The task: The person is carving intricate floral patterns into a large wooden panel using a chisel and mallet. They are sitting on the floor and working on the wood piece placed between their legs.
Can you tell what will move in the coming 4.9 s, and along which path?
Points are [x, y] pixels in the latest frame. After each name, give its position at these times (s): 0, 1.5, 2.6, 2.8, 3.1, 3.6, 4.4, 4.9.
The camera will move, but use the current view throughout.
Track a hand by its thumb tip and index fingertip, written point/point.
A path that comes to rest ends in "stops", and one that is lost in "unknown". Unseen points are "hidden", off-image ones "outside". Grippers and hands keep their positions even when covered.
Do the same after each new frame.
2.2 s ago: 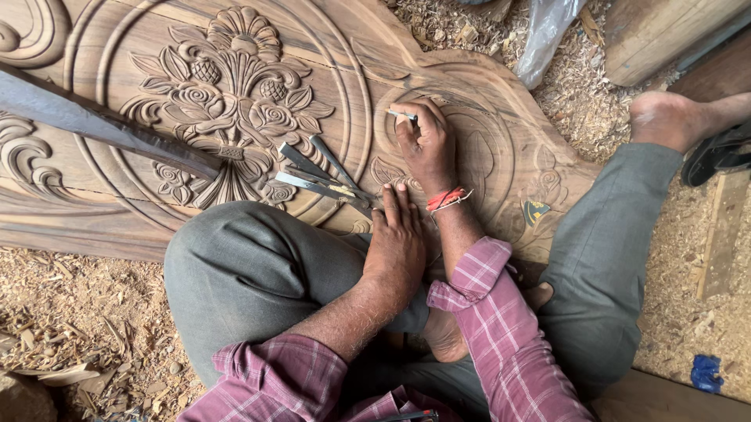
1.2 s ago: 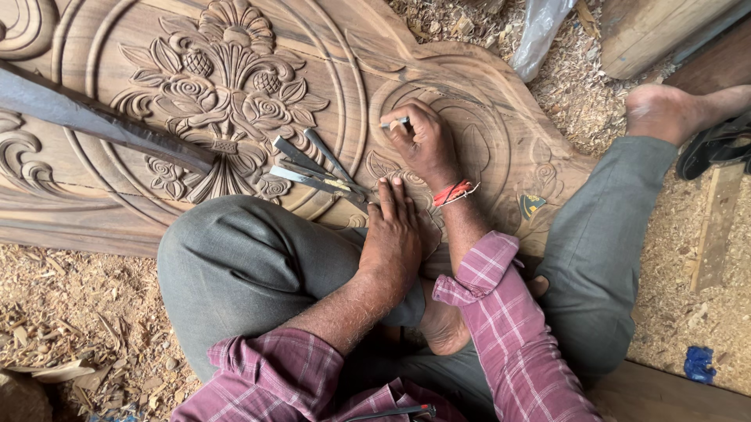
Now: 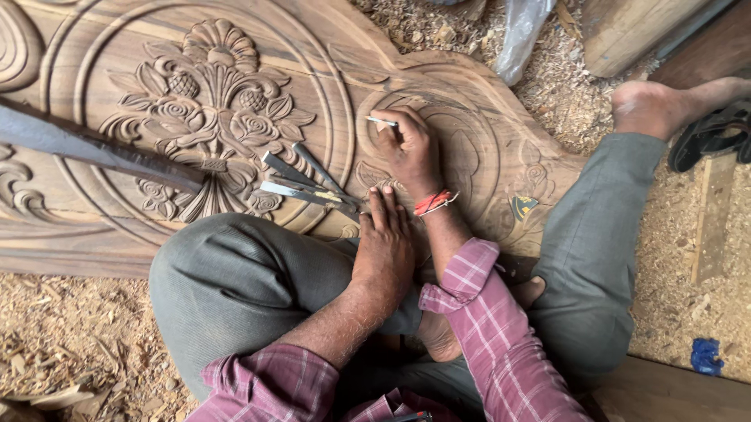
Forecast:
small metal scraper blade: [383, 122] [400, 101] [458, 116] [474, 149] [427, 136] [373, 65] [452, 164] hidden
brown piece of sandpaper: hidden [420, 242] [420, 242] [420, 242] [420, 242] [420, 242] [420, 237] [434, 191]
left hand: [405, 245]/[399, 204] [401, 244]/[396, 203] [400, 244]/[395, 203] [398, 240]/[393, 198] [399, 236]/[393, 196] [410, 248]/[411, 212] [395, 205]/[394, 180] [431, 198]/[418, 188]
right hand: [379, 124]/[376, 114] [405, 108]/[399, 88] [458, 124]/[457, 108] [476, 148]/[472, 137] [428, 139]/[423, 125] [373, 70]/[364, 55] [429, 198]/[434, 184] [435, 187]/[425, 176]

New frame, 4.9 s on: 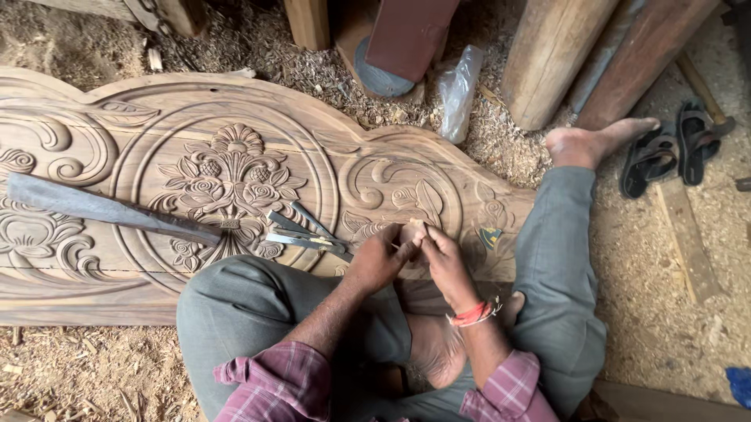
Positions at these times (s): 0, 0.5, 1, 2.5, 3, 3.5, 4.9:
brown piece of sandpaper: [413, 233] [368, 216] hidden hidden hidden hidden hidden
left hand: [415, 244]/[404, 239] [361, 216]/[374, 218] [349, 215]/[334, 170] [352, 217]/[331, 175] [357, 222]/[329, 176] [349, 218]/[324, 170] [344, 218]/[327, 171]
right hand: [418, 234]/[408, 227] [378, 228]/[369, 197] [368, 176]/[352, 162] [363, 170]/[346, 159] [363, 164]/[344, 150] [352, 164]/[337, 149] [346, 166]/[334, 161]

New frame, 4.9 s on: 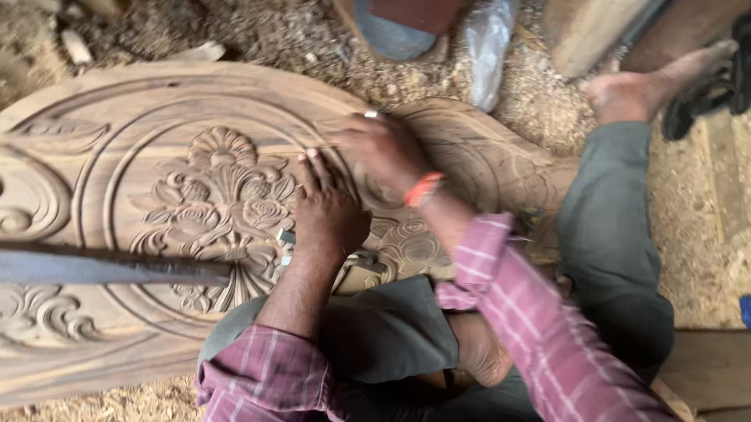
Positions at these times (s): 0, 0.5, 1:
right hand: [351, 142]/[337, 138] [369, 140]/[354, 139] [455, 121]/[441, 117]

